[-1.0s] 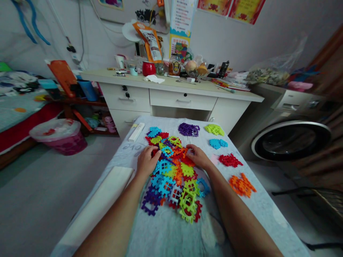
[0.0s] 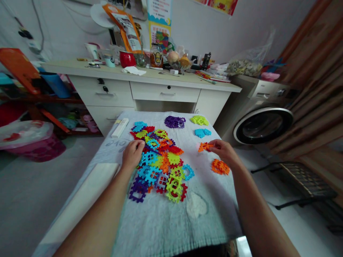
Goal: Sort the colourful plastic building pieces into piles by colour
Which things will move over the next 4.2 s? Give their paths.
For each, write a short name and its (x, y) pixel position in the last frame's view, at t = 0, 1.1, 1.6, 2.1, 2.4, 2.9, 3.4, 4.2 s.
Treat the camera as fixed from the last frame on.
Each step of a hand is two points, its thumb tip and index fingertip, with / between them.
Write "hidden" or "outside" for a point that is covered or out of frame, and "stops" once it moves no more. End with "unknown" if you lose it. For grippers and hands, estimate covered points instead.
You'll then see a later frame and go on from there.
red plastic building piece: (175, 150) (175, 150) (175, 150) (178, 152) (176, 153) (176, 153) (213, 141) (210, 145)
right hand: (208, 148)/(208, 147) (211, 156)/(210, 155) (175, 155)/(176, 149) (180, 157)/(178, 153) (178, 159)/(178, 155) (178, 159)/(178, 154) (212, 144)/(212, 142) (207, 144)/(206, 142)

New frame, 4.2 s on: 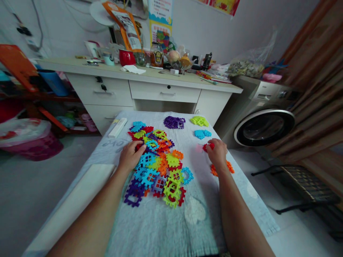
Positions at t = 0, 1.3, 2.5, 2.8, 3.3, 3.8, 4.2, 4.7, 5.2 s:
orange plastic building piece: (177, 154) (184, 152) (221, 166) hidden hidden hidden hidden hidden hidden
lime green plastic building piece: (172, 160) (172, 160) (172, 160) (172, 160) (172, 160) (168, 155) (166, 153) (194, 125) (197, 120)
right hand: (207, 146)/(206, 143) (184, 155)/(186, 148) (220, 166)/(222, 162) (207, 161)/(208, 156) (173, 167)/(174, 155) (175, 161)/(170, 155) (167, 160)/(169, 154) (194, 130)/(195, 127) (201, 121)/(201, 119)

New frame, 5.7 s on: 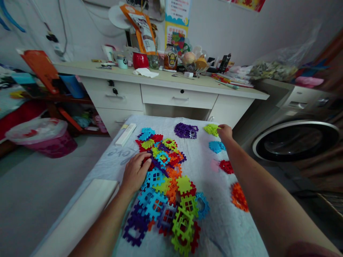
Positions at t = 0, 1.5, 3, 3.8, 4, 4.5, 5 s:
orange plastic building piece: (175, 158) (185, 156) (252, 198) hidden hidden hidden hidden
left hand: (149, 159)/(151, 156) (151, 160)/(152, 156) (144, 162)/(148, 157) (149, 161)/(150, 158) (150, 161)/(151, 158) (149, 141)/(149, 138) (158, 134)/(152, 130)
right hand: (218, 131)/(218, 128) (188, 149)/(190, 157) (257, 209)/(251, 192) (186, 174)/(183, 163) (179, 170)/(179, 160) (180, 172)/(177, 165) (181, 170)/(179, 163)

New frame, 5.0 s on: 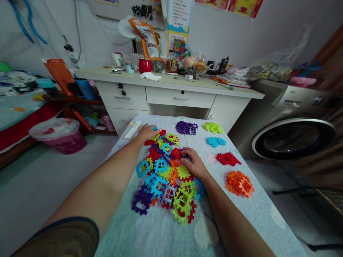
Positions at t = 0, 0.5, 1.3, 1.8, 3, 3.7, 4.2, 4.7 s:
heap of mixed-colour building pieces: (165, 173) (166, 174) (168, 176) (167, 175) (164, 163) stops
lime green plastic building piece: hidden hidden hidden hidden (167, 164) (169, 170) (171, 166) (175, 163)
left hand: (161, 130)/(156, 127) (164, 139)/(161, 138) (163, 166)/(167, 161) (160, 219)/(161, 170) (160, 172)/(163, 155) (163, 174)/(162, 159) (166, 181)/(163, 163) (166, 173)/(164, 157)
right hand: (181, 160)/(180, 154) (181, 160)/(180, 152) (187, 163)/(181, 152) (188, 177)/(189, 153) (168, 173)/(175, 152) (174, 173)/(172, 169) (169, 177)/(175, 171) (176, 171)/(179, 162)

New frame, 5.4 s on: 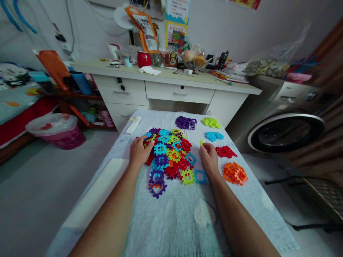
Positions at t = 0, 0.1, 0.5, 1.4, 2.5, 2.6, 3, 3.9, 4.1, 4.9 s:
lime green plastic building piece: (202, 143) (198, 144) (188, 138) (210, 123) hidden hidden hidden hidden hidden hidden
lime green plastic building piece: (177, 133) (177, 133) (177, 133) (177, 133) (176, 130) (177, 128) (206, 120) (211, 122) (211, 122) hidden
right hand: (201, 146)/(202, 145) (198, 147)/(198, 145) (189, 143)/(191, 140) (213, 128)/(212, 124) (175, 132)/(178, 129) (176, 130)/(179, 128) (205, 121)/(208, 119) (214, 122)/(215, 120) (214, 119)/(214, 117) (181, 135)/(177, 131)

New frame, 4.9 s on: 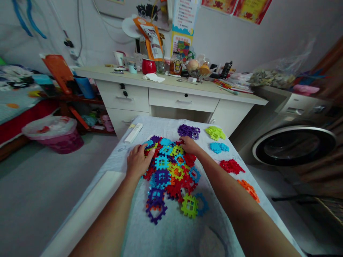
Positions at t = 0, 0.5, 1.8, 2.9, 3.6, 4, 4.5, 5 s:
red plastic building piece: (180, 144) (185, 149) (205, 158) hidden (238, 166) hidden hidden hidden
red plastic building piece: (189, 158) (189, 158) (189, 158) (189, 158) (190, 164) (206, 158) (225, 159) hidden
right hand: (183, 145)/(179, 141) (185, 151)/(182, 149) (210, 158)/(205, 152) unknown

